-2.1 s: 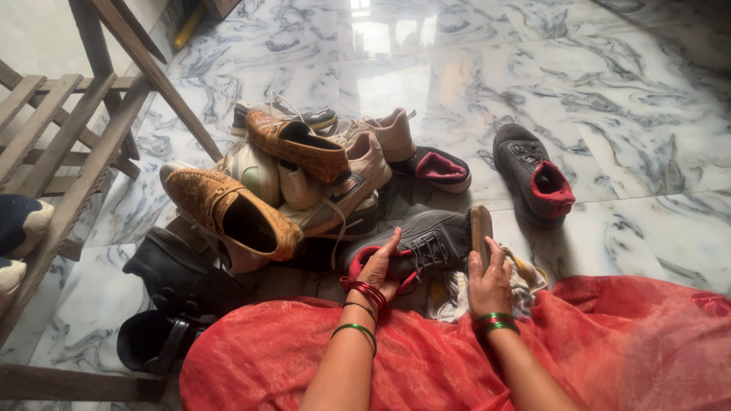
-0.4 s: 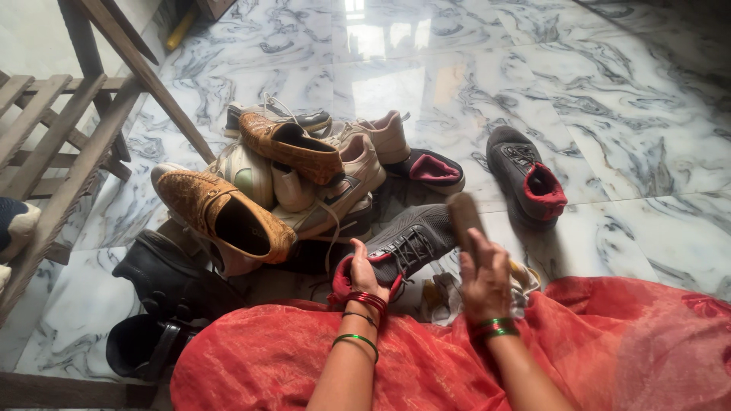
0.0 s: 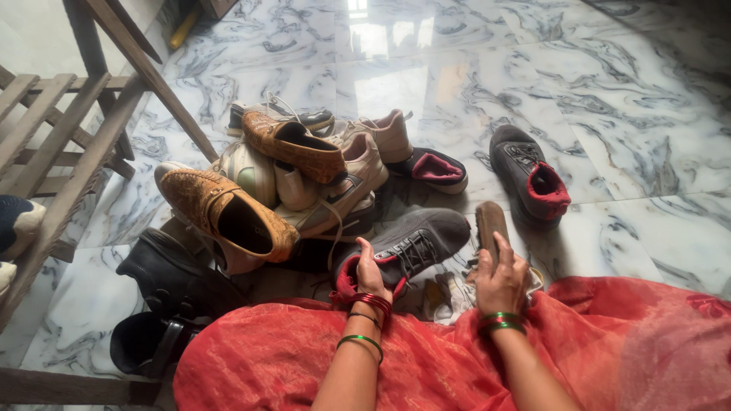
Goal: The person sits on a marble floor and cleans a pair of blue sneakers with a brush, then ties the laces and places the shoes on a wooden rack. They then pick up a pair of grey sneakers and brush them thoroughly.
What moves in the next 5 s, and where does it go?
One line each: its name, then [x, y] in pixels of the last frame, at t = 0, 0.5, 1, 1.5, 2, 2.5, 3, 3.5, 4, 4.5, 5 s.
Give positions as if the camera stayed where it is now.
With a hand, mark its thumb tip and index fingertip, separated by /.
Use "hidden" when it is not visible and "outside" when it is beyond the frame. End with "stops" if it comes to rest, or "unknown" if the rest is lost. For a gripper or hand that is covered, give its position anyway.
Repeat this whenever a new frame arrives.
wooden shoe brush: [492, 232] [483, 237] [478, 235] [469, 234] [467, 250] [467, 257] [452, 252] [452, 229] [455, 260] [432, 232] [460, 243]
right hand: [481, 250]/[494, 231] [476, 252]/[488, 232] [472, 252]/[485, 233] [456, 262]/[475, 233] [453, 278]/[471, 249] [455, 276]/[474, 256] [442, 280]/[457, 250] [448, 259]/[460, 230] [459, 288]/[463, 257] [433, 259]/[440, 227] [460, 271]/[470, 242]

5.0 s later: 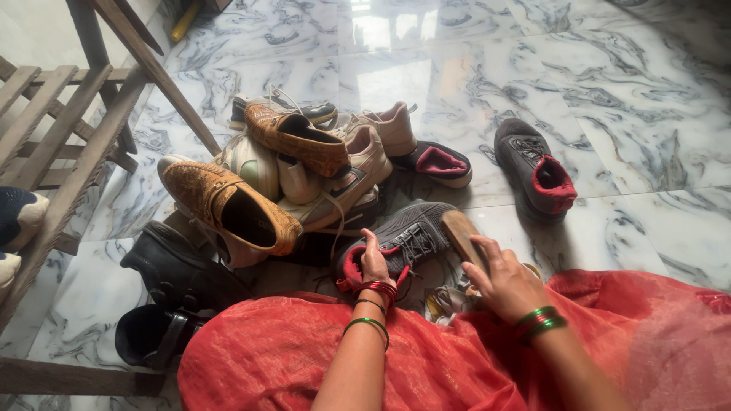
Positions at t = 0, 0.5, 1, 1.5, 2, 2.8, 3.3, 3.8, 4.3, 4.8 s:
wooden shoe brush: [466, 240] [454, 240] [463, 241] [457, 240] [475, 227] [440, 233] [486, 224] [484, 230] [437, 236] [473, 227]
left hand: [362, 229]/[377, 237] [362, 228]/[382, 235] [362, 228]/[385, 233] [362, 229]/[384, 233] [363, 230]/[381, 235] [389, 232]/[409, 266] [393, 233]/[405, 271] [397, 238]/[409, 264] [395, 233]/[411, 272] [433, 255]/[424, 273]
right hand: [466, 268]/[476, 238] [453, 270]/[462, 239] [460, 266]/[473, 238] [452, 269]/[463, 235] [466, 256]/[486, 227] [447, 263]/[453, 232] [480, 247]/[496, 223] [478, 253]/[495, 231] [443, 268]/[452, 236] [471, 253]/[486, 230]

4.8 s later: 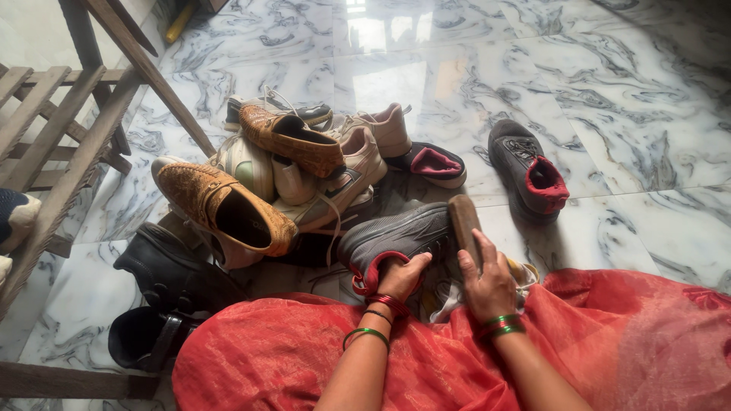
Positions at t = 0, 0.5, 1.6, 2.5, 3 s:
wooden shoe brush: [466, 227] [451, 227] [483, 228] [463, 220] [492, 228]
left hand: [427, 255]/[419, 273] [422, 262]/[416, 271] [410, 263]/[406, 264] [412, 258]/[409, 263] [415, 254]/[414, 255]
right hand: [464, 253]/[479, 229] [455, 258]/[463, 231] [475, 247]/[494, 226] [464, 249]/[477, 227] [482, 244]/[500, 226]

